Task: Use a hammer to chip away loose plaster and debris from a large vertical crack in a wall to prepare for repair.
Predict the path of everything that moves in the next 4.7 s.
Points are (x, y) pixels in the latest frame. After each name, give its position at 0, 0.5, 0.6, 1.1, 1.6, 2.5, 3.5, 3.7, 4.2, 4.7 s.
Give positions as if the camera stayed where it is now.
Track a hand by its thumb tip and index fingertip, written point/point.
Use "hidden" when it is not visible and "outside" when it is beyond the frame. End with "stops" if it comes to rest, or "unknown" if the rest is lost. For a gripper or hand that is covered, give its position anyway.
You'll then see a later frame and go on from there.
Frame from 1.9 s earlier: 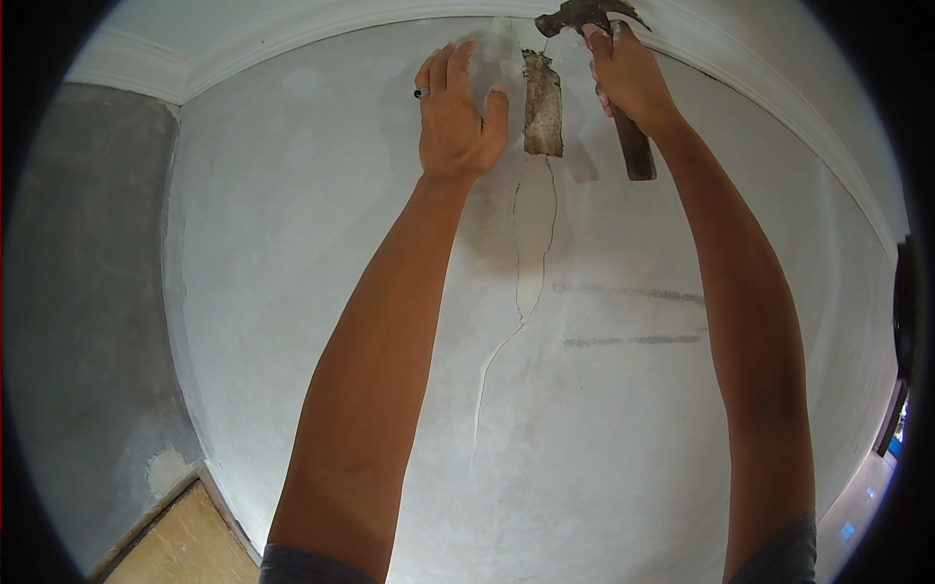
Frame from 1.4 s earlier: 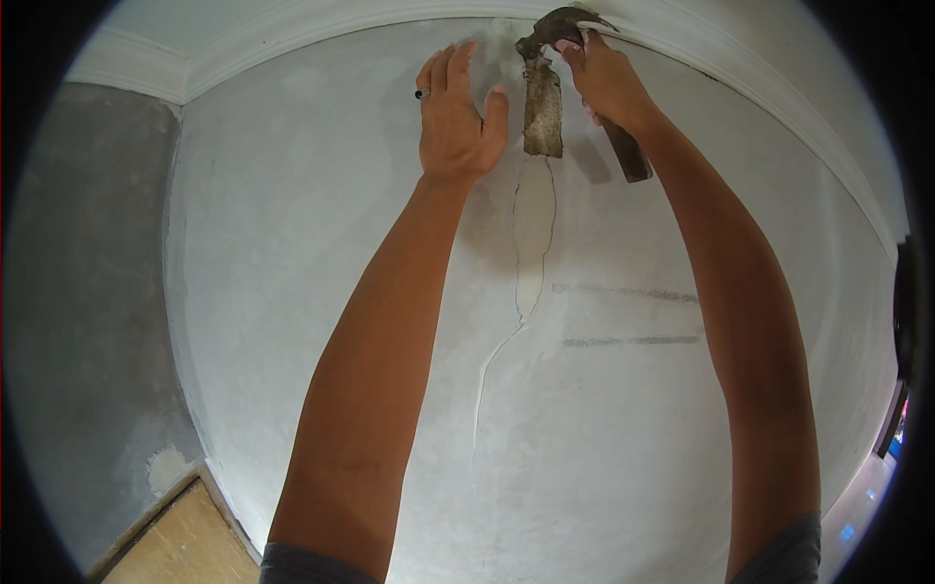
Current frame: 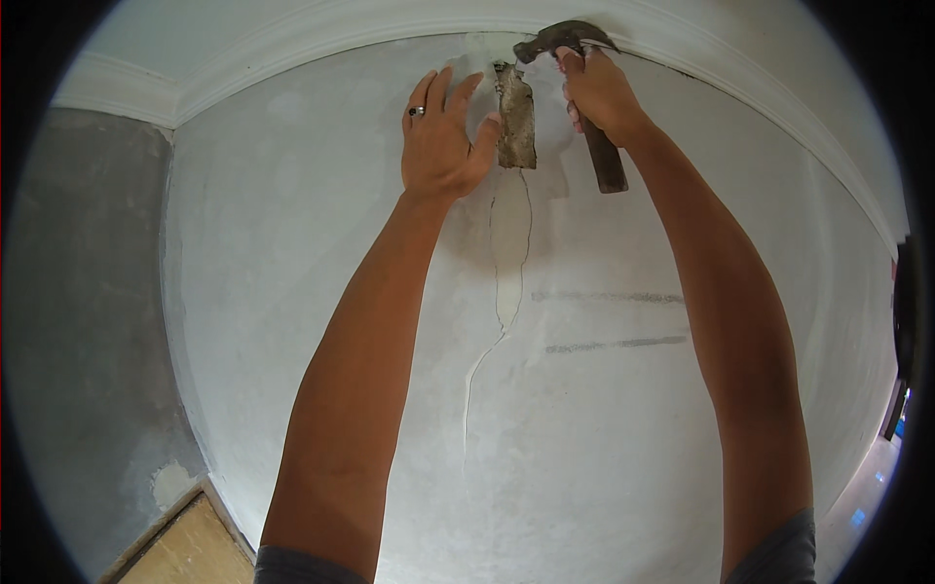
claw hammer with dark wooden handle: (589, 99) (592, 93) (595, 87) (587, 108) (589, 115) (577, 120) (588, 84) (584, 98) (582, 84) (583, 94)
right hand: (561, 54)/(568, 72) (566, 47)/(569, 68) (573, 43)/(574, 63) (558, 63)/(566, 82) (563, 69)/(572, 85) (548, 74)/(556, 92) (562, 42)/(563, 55) (556, 52)/(558, 66) (556, 42)/(559, 61) (550, 49)/(554, 69)

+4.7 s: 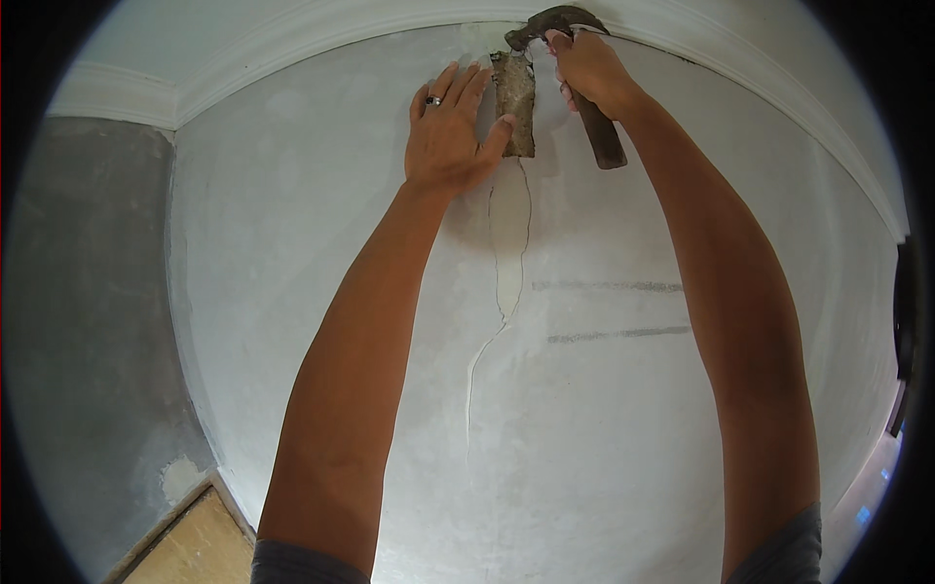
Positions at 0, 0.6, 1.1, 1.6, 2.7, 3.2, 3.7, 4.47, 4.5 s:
claw hammer with dark wooden handle: (581, 82) (583, 83) (585, 76) (584, 83) (623, 128) stops
right hand: (546, 37)/(552, 58) (545, 40)/(552, 61) (559, 31)/(563, 54) (550, 37)/(555, 63) (620, 80)/(612, 102) (615, 81)/(612, 105) (610, 83)/(609, 107) stops

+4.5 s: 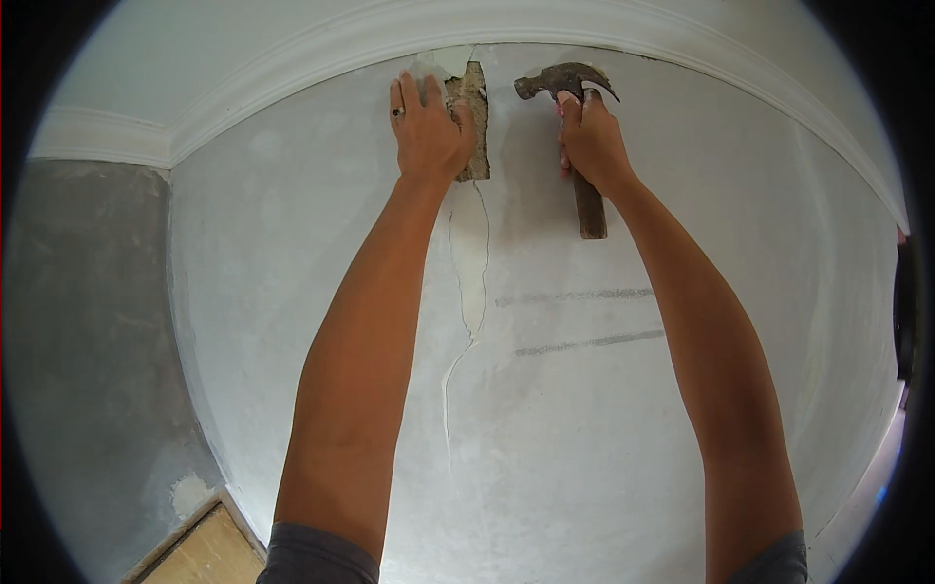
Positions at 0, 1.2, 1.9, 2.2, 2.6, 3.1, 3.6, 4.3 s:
claw hammer with dark wooden handle: (581, 142) (514, 137) (514, 133) (521, 123) (524, 128) (522, 137) (526, 134) (528, 143)
left hand: (457, 104)/(431, 74) (424, 132)/(409, 101) (431, 129)/(417, 99) (441, 136)/(432, 103) (437, 134)/(425, 106) (424, 158)/(414, 130) (431, 196)/(426, 157) (457, 195)/(454, 148)
right hand: (560, 95)/(567, 117) (482, 92)/(499, 112) (487, 88)/(491, 108) (493, 73)/(498, 94) (499, 81)/(503, 103) (493, 90)/(499, 109) (504, 86)/(510, 110) (493, 101)/(507, 123)

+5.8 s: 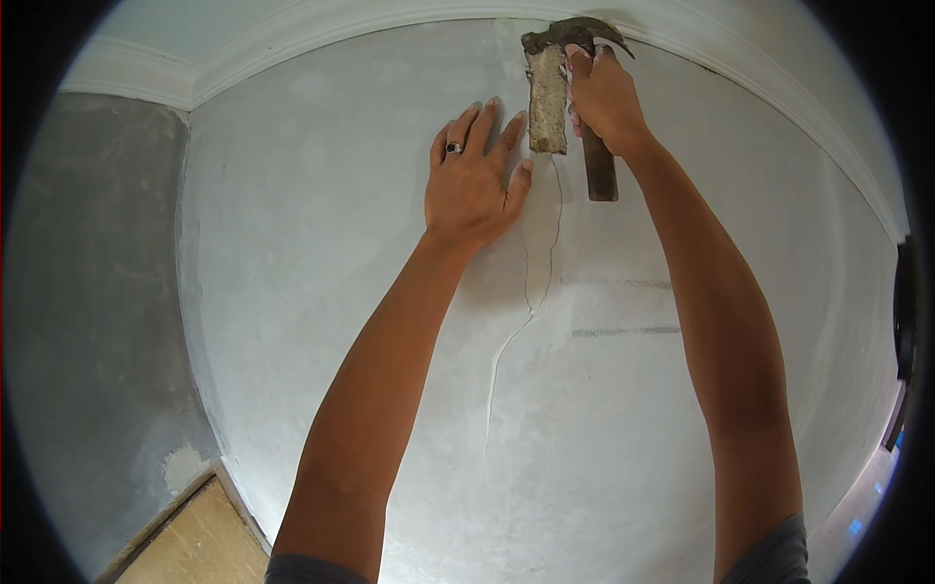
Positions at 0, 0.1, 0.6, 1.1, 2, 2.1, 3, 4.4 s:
claw hammer with dark wooden handle: (592, 101) (589, 103) (590, 101) (582, 88) (619, 102) (621, 108) (619, 120) (710, 444)
right hand: (571, 54)/(574, 73) (564, 52)/(568, 70) (559, 56)/(571, 73) (548, 41)/(566, 59) (595, 56)/(601, 75) (597, 61)/(604, 81) (584, 74)/(595, 101) (723, 441)/(732, 396)

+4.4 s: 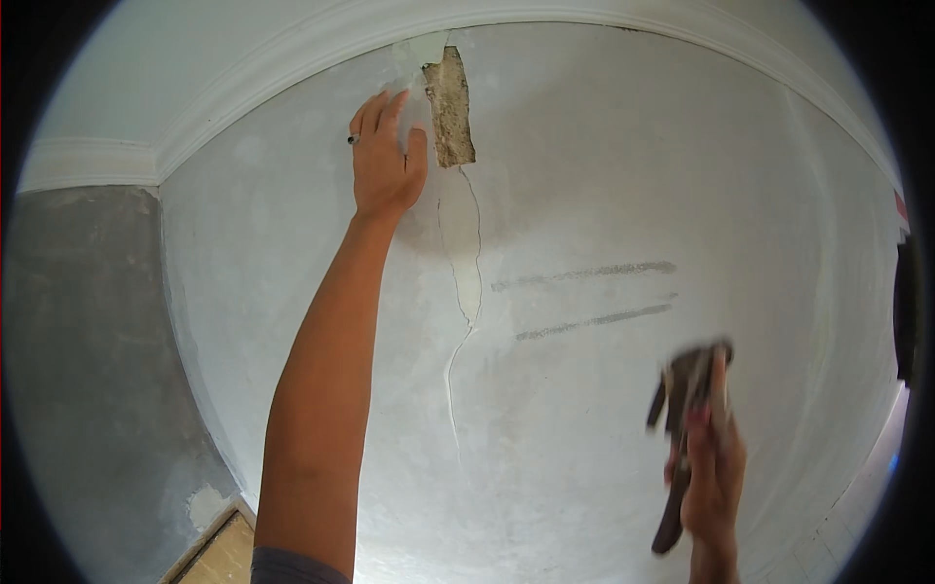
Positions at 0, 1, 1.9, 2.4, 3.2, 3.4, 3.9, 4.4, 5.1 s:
claw hammer with dark wooden handle: (687, 431) (469, 66) (495, 75) (465, 72) (485, 69) (482, 66) (508, 49) (521, 51) (688, 453)
left hand: (420, 129)/(408, 94) (446, 124)/(439, 112) (432, 126)/(443, 122) (403, 166)/(418, 145) (400, 171)/(404, 153) (401, 172)/(412, 152) (400, 172)/(410, 152) (401, 173)/(408, 153) (432, 122)/(415, 94)
right hand: (699, 427)/(708, 375) (458, 47)/(514, 5) (461, 43)/(488, 34) (435, 52)/(465, 32) (435, 44)/(461, 32) (433, 38)/(457, 26) (453, 23)/(470, 15) (472, 24)/outside (685, 414)/(722, 341)

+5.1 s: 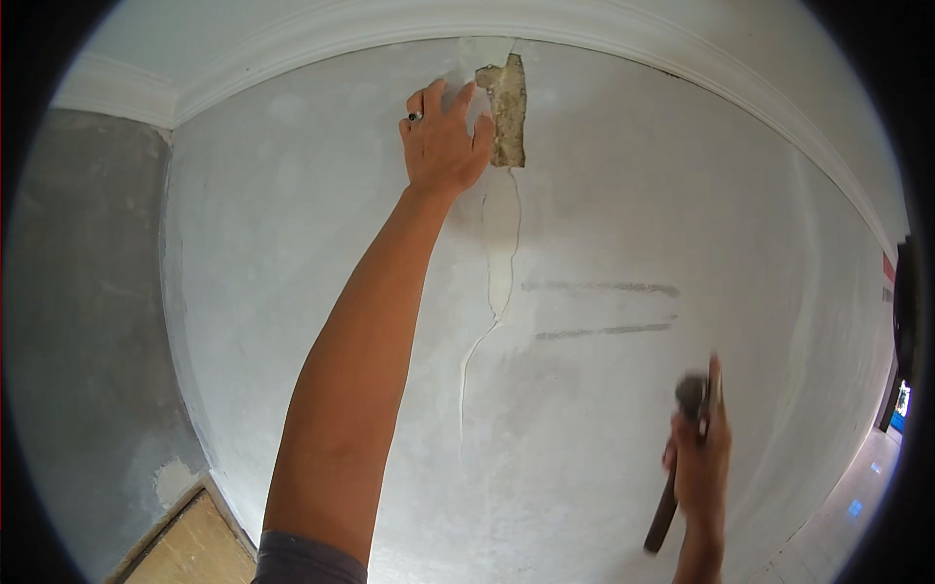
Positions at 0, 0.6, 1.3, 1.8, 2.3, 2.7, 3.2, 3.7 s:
claw hammer with dark wooden handle: (681, 456) (682, 543) (685, 551) (689, 545) (681, 547) (678, 544) (669, 547) (668, 551)
left hand: (484, 120)/(470, 91) (515, 84)/(480, 68) (495, 92)/(474, 68) (501, 69)/(476, 51) (494, 65)/(474, 55) (493, 64)/(469, 53) (491, 82)/(464, 56) (494, 91)/(474, 59)
right hand: (681, 420)/(716, 360) (675, 526)/(706, 495) (673, 548)/(685, 534) (674, 543)/(689, 528) (668, 546)/(676, 535) (664, 544)/(671, 533) (656, 546)/(664, 535) (653, 552)/(662, 537)

